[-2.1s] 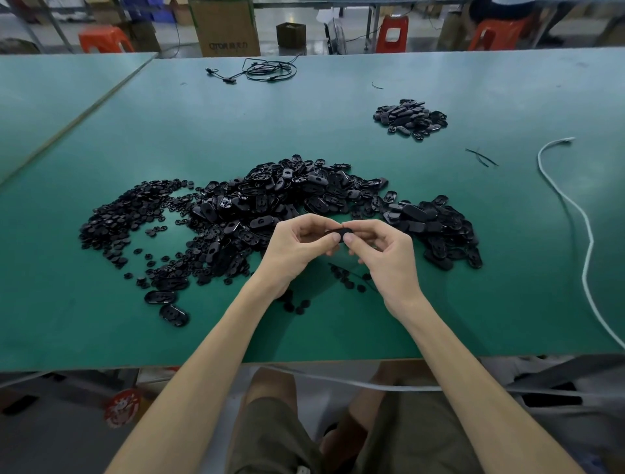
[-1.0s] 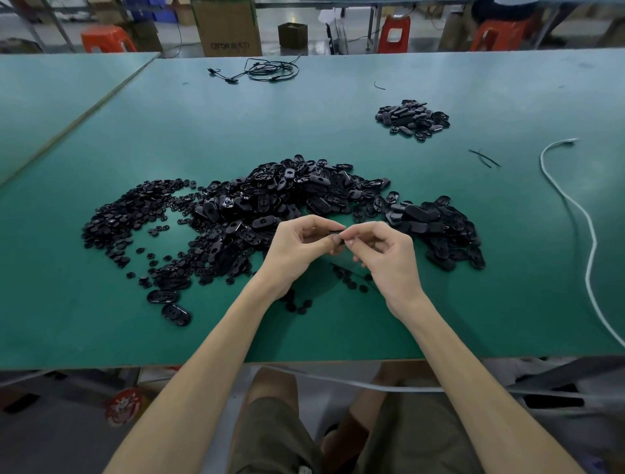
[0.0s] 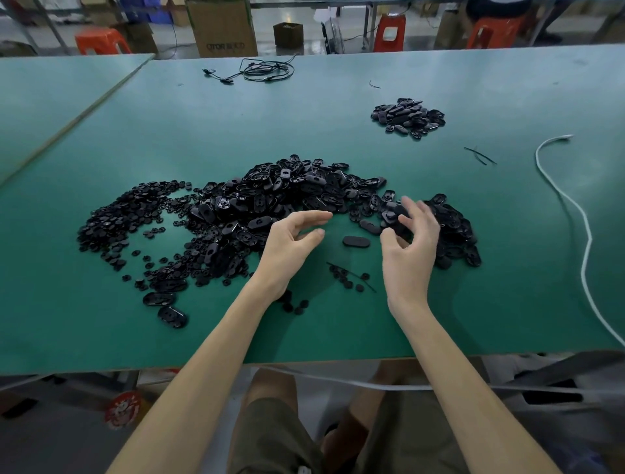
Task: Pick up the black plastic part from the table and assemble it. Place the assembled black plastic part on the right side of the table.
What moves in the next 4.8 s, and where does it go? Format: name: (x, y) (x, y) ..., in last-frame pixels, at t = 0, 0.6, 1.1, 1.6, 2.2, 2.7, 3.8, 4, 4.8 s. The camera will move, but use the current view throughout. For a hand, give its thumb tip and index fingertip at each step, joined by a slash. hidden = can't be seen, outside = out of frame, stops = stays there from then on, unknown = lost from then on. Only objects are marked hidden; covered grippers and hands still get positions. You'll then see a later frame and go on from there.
black oval plastic shell: (355, 241) (344, 232) (341, 234) (338, 237) (319, 225) (316, 226) (323, 224) (328, 225) (332, 227)
left hand: (319, 233)/(327, 216) (318, 234)/(328, 219) (318, 235)/(329, 222) (329, 229)/(339, 225) (312, 227)/(319, 217) (315, 231)/(319, 213) (323, 227)/(327, 213) (324, 229)/(328, 217) (326, 235)/(332, 221)
right hand: (389, 228)/(405, 196) (344, 240)/(350, 216) (341, 239)/(344, 238) (344, 229)/(346, 227) (320, 257)/(331, 250) (322, 266)/(329, 257) (340, 240)/(337, 238) (342, 239)/(340, 234) (345, 237)/(346, 228)

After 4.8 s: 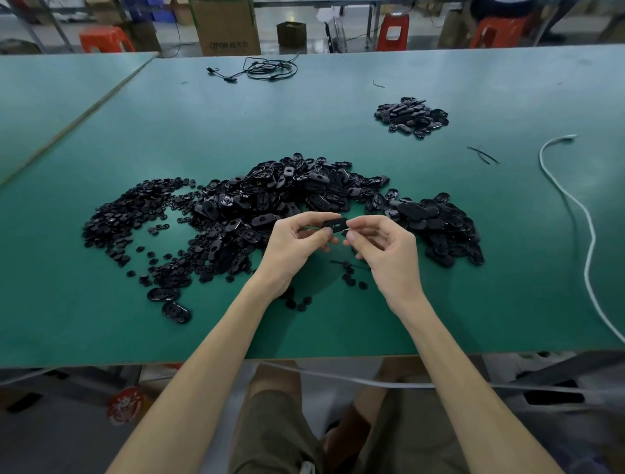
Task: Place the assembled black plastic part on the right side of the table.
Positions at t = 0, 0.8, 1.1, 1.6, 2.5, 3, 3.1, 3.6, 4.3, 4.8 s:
black oval plastic shell: (335, 225) (339, 229) (341, 229) (343, 229) (345, 229) (335, 235) (334, 236) (336, 235) (363, 253) (363, 253)
left hand: (329, 233)/(335, 219) (336, 234)/(340, 224) (339, 236)/(342, 226) (340, 236)/(343, 226) (338, 236)/(342, 228) (330, 241)/(337, 234) (330, 242)/(337, 236) (336, 238)/(340, 230) (338, 236)/(330, 213) (327, 228)/(319, 206)
right hand: (348, 235)/(349, 225) (352, 234)/(351, 228) (352, 233)/(351, 228) (352, 233)/(354, 227) (345, 236)/(350, 229) (342, 242)/(341, 235) (342, 242)/(341, 236) (349, 237)/(339, 235) (395, 228)/(415, 199) (387, 229)/(398, 202)

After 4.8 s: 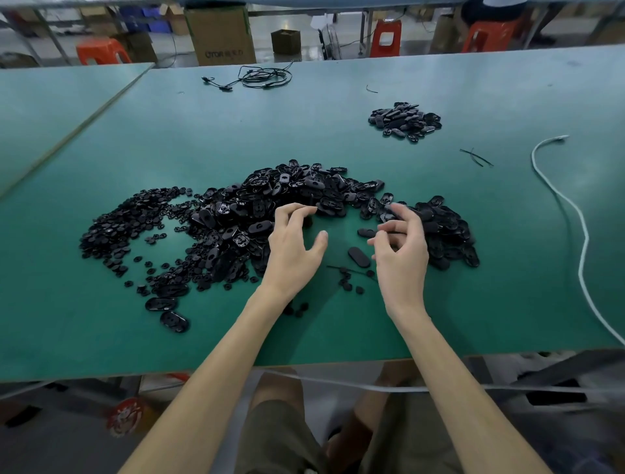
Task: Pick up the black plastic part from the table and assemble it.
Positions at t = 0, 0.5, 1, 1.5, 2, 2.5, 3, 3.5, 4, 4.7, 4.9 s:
black oval plastic shell: hidden (295, 208) (304, 213) (314, 219) (320, 219) (320, 225) (329, 224) (336, 233) (341, 233) (326, 226) (328, 228)
small round black button: hidden hidden hidden hidden hidden (333, 239) (343, 235) (344, 233) hidden hidden hidden
left hand: (323, 233)/(315, 212) (294, 218)/(294, 212) (306, 220)/(308, 208) (312, 218)/(316, 213) (317, 221)/(320, 218) (317, 222)/(321, 216) (321, 232)/(327, 217) (333, 238)/(337, 226) (340, 241)/(339, 228) (323, 234)/(324, 226) (326, 234)/(326, 226)
right hand: (382, 232)/(392, 206) (306, 279)/(311, 266) (289, 303)/(295, 286) (291, 292)/(296, 286) (303, 275)/(313, 276) (335, 240)/(334, 241) (345, 238)/(345, 228) (347, 234)/(347, 230) (347, 235)/(350, 232) (336, 248)/(327, 225) (346, 237)/(340, 217)

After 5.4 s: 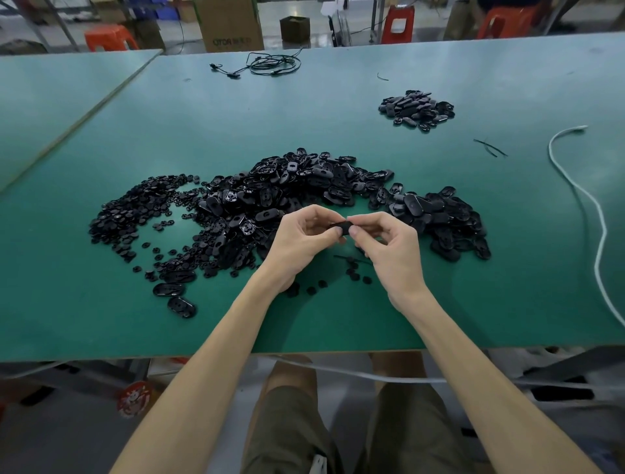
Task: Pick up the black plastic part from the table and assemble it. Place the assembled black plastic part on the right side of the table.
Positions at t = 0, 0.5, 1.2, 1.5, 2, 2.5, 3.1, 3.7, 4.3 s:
black oval plastic shell: (341, 227) (345, 228) (348, 226) (401, 198) hidden hidden hidden hidden hidden
black oval plastic shell: hidden hidden hidden hidden (316, 223) (302, 206) (302, 194) (336, 211) (340, 215)
small round black button: hidden hidden hidden hidden hidden (292, 290) (299, 289) (347, 220) (350, 220)
left hand: (338, 234)/(339, 226) (340, 234)/(341, 224) (341, 229)/(342, 216) (299, 215)/(303, 193) (318, 224)/(320, 204) (296, 191)/(309, 196) (300, 195)/(309, 189) (334, 220)/(335, 203) (336, 226)/(339, 210)
right hand: (351, 229)/(349, 221) (353, 230)/(352, 221) (358, 230)/(342, 220) (392, 221)/(404, 190) (342, 229)/(339, 216) (298, 298)/(295, 269) (299, 292)/(305, 285) (349, 226)/(347, 216) (352, 225)/(356, 220)

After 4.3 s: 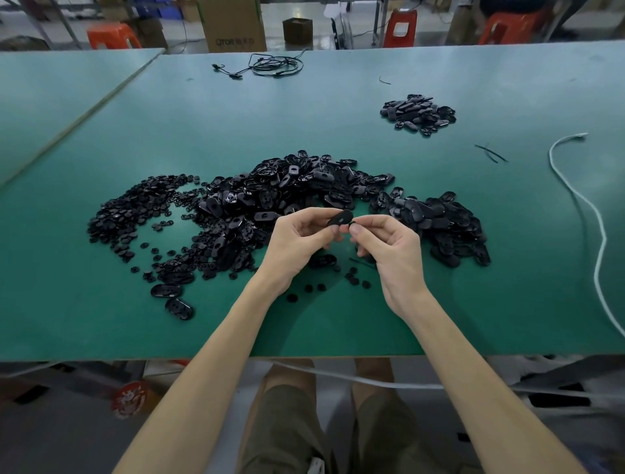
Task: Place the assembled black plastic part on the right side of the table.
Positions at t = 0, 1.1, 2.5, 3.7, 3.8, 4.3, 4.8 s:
black oval plastic shell: (340, 219) (346, 222) (343, 227) (332, 233) (335, 231) (342, 229) (384, 201)
left hand: (336, 230)/(339, 214) (344, 234)/(346, 219) (339, 234)/(343, 225) (333, 239)/(338, 232) (338, 238)/(343, 228) (341, 236)/(346, 224) (324, 221)/(333, 209)
right hand: (352, 230)/(356, 225) (351, 229)/(354, 228) (354, 230)/(350, 222) (349, 238)/(341, 234) (352, 235)/(346, 231) (353, 233)/(348, 228) (389, 221)/(395, 196)

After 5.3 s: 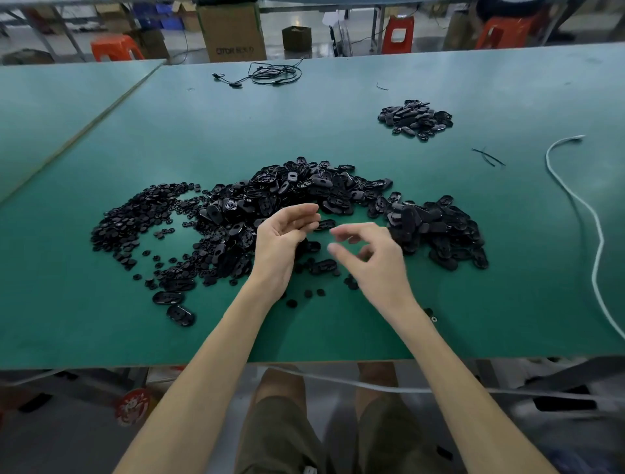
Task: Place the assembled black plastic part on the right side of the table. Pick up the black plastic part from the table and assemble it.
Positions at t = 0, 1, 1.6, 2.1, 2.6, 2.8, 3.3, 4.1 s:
black oval plastic shell: (323, 266) (316, 265) (326, 246) (290, 207) (307, 211) (316, 212) (310, 204) (329, 223)
small round black button: hidden hidden hidden hidden hidden hidden (324, 248) (341, 238)
left hand: (308, 233)/(314, 211) (277, 213)/(279, 195) (315, 229)/(315, 197) (284, 208)/(281, 188) (299, 211)/(306, 202) (307, 218)/(307, 210) (312, 217)/(308, 212) (323, 227)/(326, 217)
right hand: (333, 247)/(334, 232) (312, 270)/(318, 257) (334, 243)/(333, 235) (314, 258)/(319, 248) (312, 271)/(317, 269) (318, 269)/(321, 268) (329, 249)/(334, 255) (345, 240)/(341, 233)

